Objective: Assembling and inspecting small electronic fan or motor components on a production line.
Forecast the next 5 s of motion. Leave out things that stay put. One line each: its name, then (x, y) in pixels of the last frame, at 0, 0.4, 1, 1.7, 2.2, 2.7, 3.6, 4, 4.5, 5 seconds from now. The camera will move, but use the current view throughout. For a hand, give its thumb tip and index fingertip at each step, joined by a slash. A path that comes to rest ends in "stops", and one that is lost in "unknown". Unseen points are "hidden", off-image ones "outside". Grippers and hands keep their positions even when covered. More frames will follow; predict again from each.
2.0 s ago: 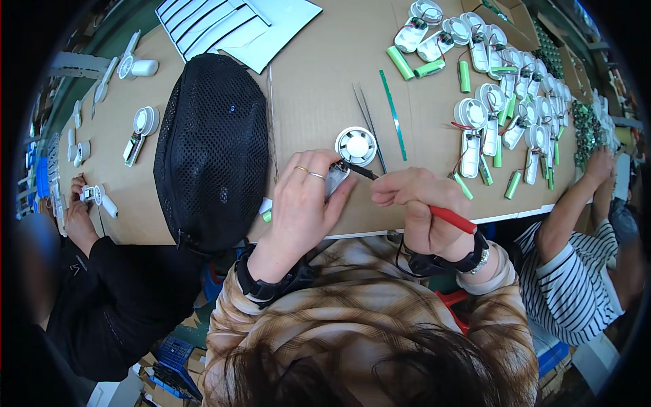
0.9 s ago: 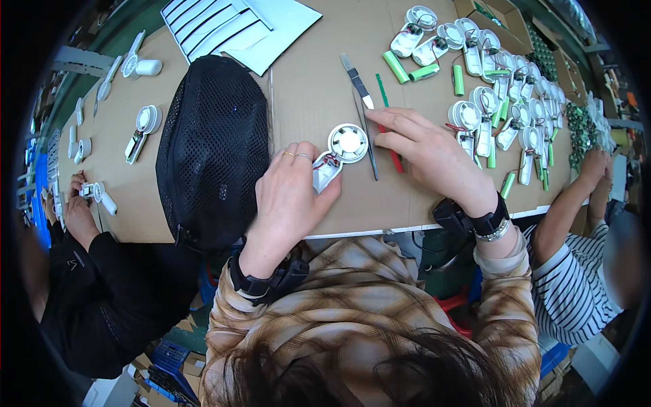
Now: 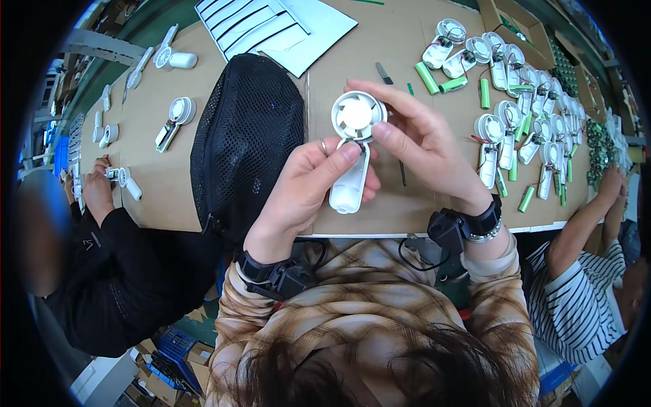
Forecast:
white handheld fan: (354, 146) (316, 105) (294, 114) (299, 121) (309, 123) (296, 131) (297, 134) (297, 129) (289, 126) (288, 124)
green cylindrical battery: hidden (338, 190) (357, 155) (333, 146) (331, 141) (338, 151) (329, 148) (331, 149) (320, 145) (319, 149)
left hand: (350, 144)/(372, 155) (306, 101)/(339, 102) (303, 122)/(314, 104) (302, 126)/(323, 109) (306, 129)/(330, 118) (299, 136)/(319, 120) (302, 136)/(321, 121) (303, 131)/(323, 121) (282, 126)/(312, 114) (279, 126)/(309, 111)
right hand: (378, 134)/(360, 87) (352, 197)/(333, 169) (371, 169)/(370, 144) (351, 164)/(347, 142) (347, 157)/(343, 137) (353, 165)/(353, 141) (352, 166)/(350, 152) (350, 164)/(349, 150) (338, 161)/(343, 142) (340, 171)/(348, 135)

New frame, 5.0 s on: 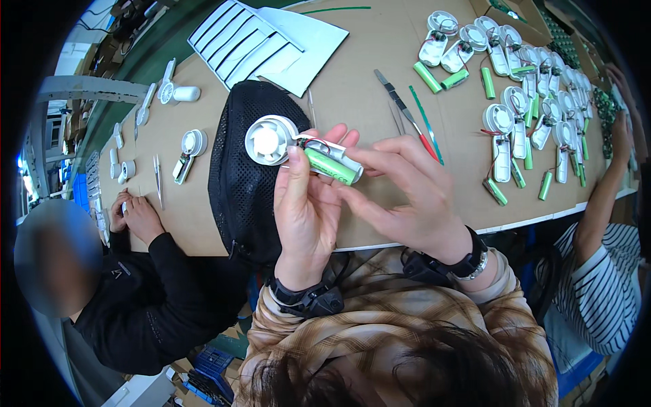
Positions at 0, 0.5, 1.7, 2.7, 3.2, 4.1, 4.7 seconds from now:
white handheld fan: (295, 148) (292, 154) (288, 160) (298, 160) (298, 163) (212, 185) (189, 176)
green cylindrical battery: (330, 167) (333, 170) (329, 179) (333, 188) (330, 195) (234, 209) (210, 204)
left hand: (286, 151)/(314, 131) (288, 158)/(318, 134) (285, 173)/(312, 142) (307, 179)/(315, 146) (302, 182)/(315, 149) (211, 201)/(228, 173) (188, 187)/(206, 163)
right hand: (352, 187)/(353, 152) (360, 183)/(361, 165) (347, 196)/(349, 157) (343, 206)/(329, 163) (343, 210)/(324, 173) (247, 27)/(245, 8) (279, 42)/(256, 16)

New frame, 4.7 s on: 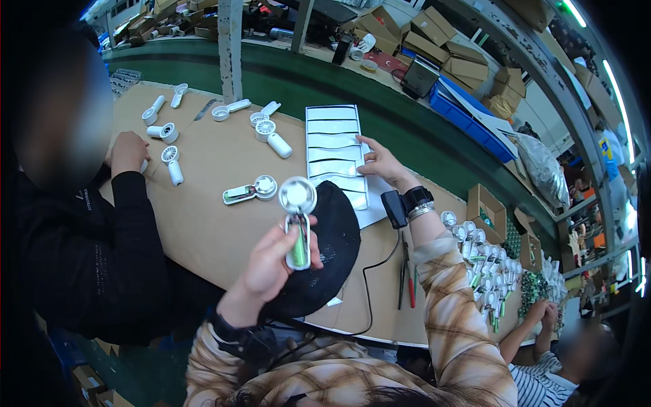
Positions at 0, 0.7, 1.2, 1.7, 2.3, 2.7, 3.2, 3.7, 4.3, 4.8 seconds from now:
white handheld fan: (297, 217) (355, 152) (352, 155) (353, 156) (353, 156) (354, 153) (355, 155) (365, 145) (395, 256) (399, 265)
green cylindrical battery: (298, 247) (348, 164) (344, 167) (346, 169) (345, 169) (346, 165) (346, 168) (355, 158) (387, 281) (390, 289)
white adhesive pad backing sheets: (336, 158) (364, 168) (366, 174) (373, 180) stops
small foam adhesive pad: hidden hidden hidden hidden hidden (385, 174) (404, 184) (425, 195) (406, 291) (396, 294)
left hand: (295, 224)/(315, 220) (355, 151)/(362, 161) (352, 155)/(357, 165) (354, 156)/(357, 165) (356, 156)/(358, 164) (354, 153)/(357, 161) (356, 157)/(359, 163) (364, 148)/(368, 158) (384, 252)/(407, 257) (382, 255)/(409, 265)
right hand: (360, 172)/(358, 141) (364, 192)/(358, 173) (369, 191)/(365, 178) (386, 191)/(384, 183) (379, 181)/(379, 176) (383, 177)/(384, 168) (372, 178)/(373, 174) (433, 193)/(429, 188) (421, 284)/(419, 277) (406, 287)/(405, 281)

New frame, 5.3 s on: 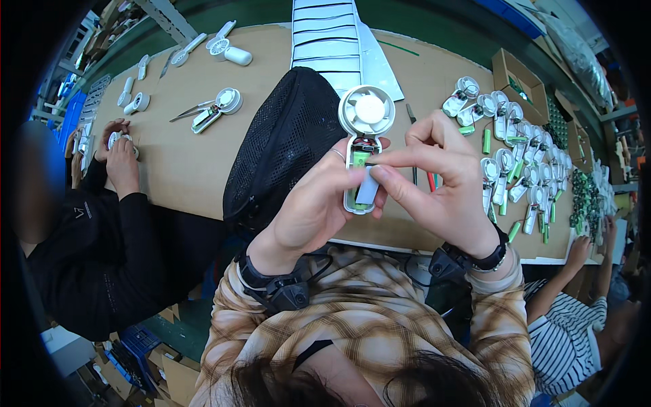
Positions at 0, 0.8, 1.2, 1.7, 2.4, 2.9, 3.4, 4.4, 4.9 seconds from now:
white handheld fan: (364, 142) (367, 145) (370, 152) (375, 163) (360, 148) (186, 115) (185, 134) (186, 140) (186, 140)
green cylindrical battery: (359, 175) (359, 181) (363, 183) (369, 189) (357, 169) (193, 146) hidden (181, 154) (181, 154)
white adhesive pad backing sheets: (331, 49) (331, 49) (331, 49) (331, 49) (331, 49) (331, 49) (320, 45) (336, 140) (340, 144)
small foam adhesive pad: (368, 186) (367, 185) (371, 189) (369, 207) (357, 182) (193, 141) hidden (180, 153) (180, 153)
left hand: (350, 149)/(387, 144) (373, 194)/(390, 142) (372, 197)/(390, 148) (370, 202)/(384, 157) (356, 178)/(370, 141) (181, 125)/(198, 130) (186, 138)/(185, 148) (306, 130)/(319, 117) (307, 138)/(315, 118)
right hand: (384, 174)/(379, 156) (378, 187)/(374, 160) (374, 194)/(380, 160) (375, 197)/(388, 125) (358, 200)/(368, 127) (358, 116)/(352, 69) (344, 48)/(360, 31) (431, 217)/(415, 187) (428, 182)/(436, 107)

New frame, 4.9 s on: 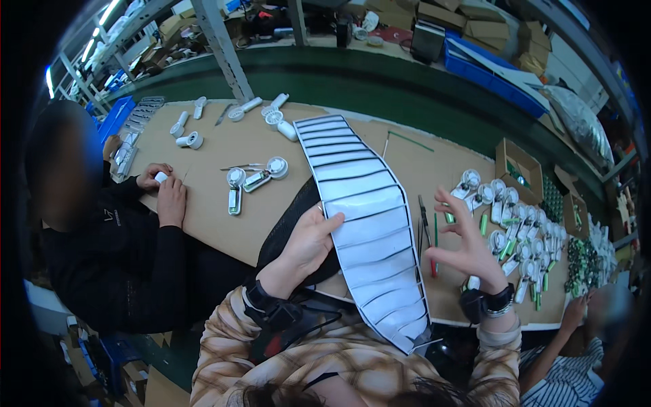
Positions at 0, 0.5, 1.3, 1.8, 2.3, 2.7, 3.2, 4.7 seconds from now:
white adhesive pad backing sheets: (366, 219) (393, 132) (405, 128) (430, 60) (356, 193) (377, 200) (364, 197) (411, 215)
left hand: (343, 211)/(350, 196) (350, 192)/(350, 154) unknown
right hand: (429, 253)/(440, 195) (451, 136)/(448, 120) (467, 116)/(467, 103) (515, 112)/(508, 103) (462, 157)/(455, 138) (441, 156)/(447, 89) (404, 210)/(398, 172) (448, 239)/(448, 203)

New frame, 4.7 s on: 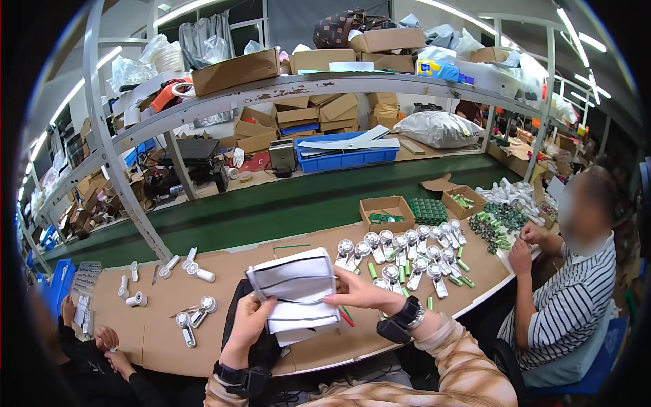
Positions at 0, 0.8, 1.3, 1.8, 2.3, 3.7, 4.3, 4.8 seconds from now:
white adhesive pad backing sheets: (297, 294) (325, 198) (315, 205) (271, 248) hidden hidden (250, 272) (288, 283)
left hand: (276, 300)/(279, 291) (288, 203)/(294, 195) (287, 208)/(291, 198) (255, 252)/(248, 248) (230, 300)/(225, 298) (226, 285)/(219, 285) (241, 273)/(233, 273) (277, 298)/(267, 297)
right hand: (325, 295)/(316, 274) (346, 180)/(341, 169) (334, 183)/(327, 180) (396, 148)/(397, 143) (414, 175)/(416, 168) (469, 249)/(470, 243) (502, 219)/(499, 214) (418, 156)/(413, 156)

